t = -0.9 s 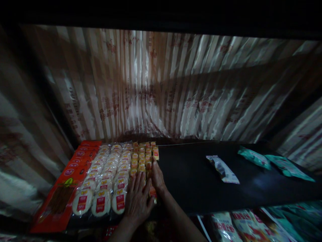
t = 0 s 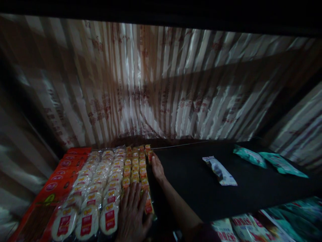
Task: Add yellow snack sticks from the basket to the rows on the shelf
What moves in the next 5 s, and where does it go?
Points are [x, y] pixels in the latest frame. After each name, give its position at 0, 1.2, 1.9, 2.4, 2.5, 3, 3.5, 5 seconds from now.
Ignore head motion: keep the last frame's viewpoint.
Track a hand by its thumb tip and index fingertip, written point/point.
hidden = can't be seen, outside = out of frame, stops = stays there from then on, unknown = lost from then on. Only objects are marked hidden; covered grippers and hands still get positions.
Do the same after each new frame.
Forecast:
yellow snack stick packet: [149, 207] [149, 207] [149, 207] [149, 207] [149, 207] [149, 207] [147, 198] [147, 186]
left hand: [150, 210]/[148, 190] [149, 210]/[149, 191] [151, 213]/[149, 192] [148, 220]/[149, 202] [147, 228]/[150, 210] [144, 239]/[148, 219] [148, 232]/[150, 212] [143, 226]/[146, 208]
right hand: [153, 156]/[152, 153] [152, 148]/[152, 147] [163, 169]/[160, 164] [171, 224]/[163, 208] [169, 224]/[161, 209] [153, 214]/[153, 199] [147, 202]/[152, 187] [146, 187]/[151, 175]

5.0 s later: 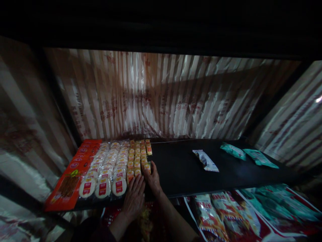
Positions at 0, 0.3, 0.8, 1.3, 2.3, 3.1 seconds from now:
left hand: [143, 193]/[146, 182] [142, 190]/[145, 178] [140, 186]/[144, 173] [144, 188]/[145, 175] [142, 187]/[142, 174] [135, 199]/[136, 185]
right hand: [146, 167]/[150, 161] [146, 167]/[148, 163] [144, 169]/[147, 165] [147, 164]/[149, 160] [152, 169]/[153, 165] [147, 189]/[144, 182]

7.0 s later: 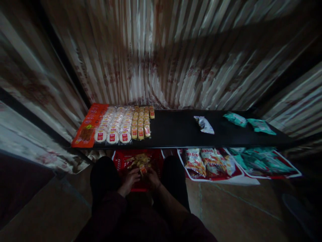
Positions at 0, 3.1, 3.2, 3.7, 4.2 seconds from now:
yellow snack stick packets: [143, 171] [141, 171] [141, 171] [143, 169] [147, 162]
left hand: [138, 174]/[140, 170] [138, 173]/[139, 169] [138, 173]/[139, 169] [140, 172]/[141, 168] [144, 166]/[145, 162]
right hand: [144, 174]/[144, 168] [143, 171]/[143, 166] [143, 171]/[143, 167] [143, 170]/[143, 166] [148, 164]/[148, 160]

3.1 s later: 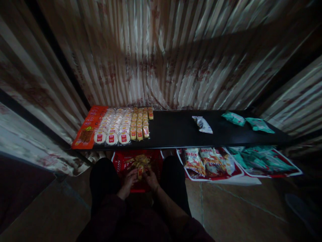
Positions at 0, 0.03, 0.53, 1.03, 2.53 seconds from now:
yellow snack stick packets: [140, 172] [140, 172] [142, 170] [146, 162] [159, 131]
left hand: [137, 173]/[138, 170] [137, 173]/[138, 170] [139, 173]/[140, 169] [143, 166]/[144, 163] [157, 141]/[158, 136]
right hand: [142, 171]/[142, 167] [142, 171]/[142, 167] [142, 171]/[142, 166] [147, 164]/[147, 161] [160, 136]/[160, 132]

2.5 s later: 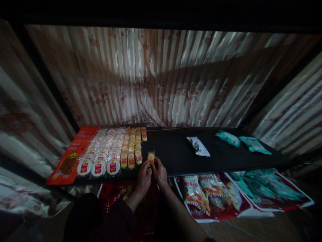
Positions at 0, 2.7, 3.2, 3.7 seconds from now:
yellow snack stick packets: [151, 157] hidden [145, 140] [145, 141]

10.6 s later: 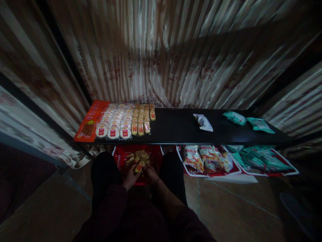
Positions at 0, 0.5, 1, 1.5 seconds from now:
left hand: [140, 172]/[139, 166] [140, 168]/[140, 167] [134, 168]/[136, 168] [135, 169]/[136, 167]

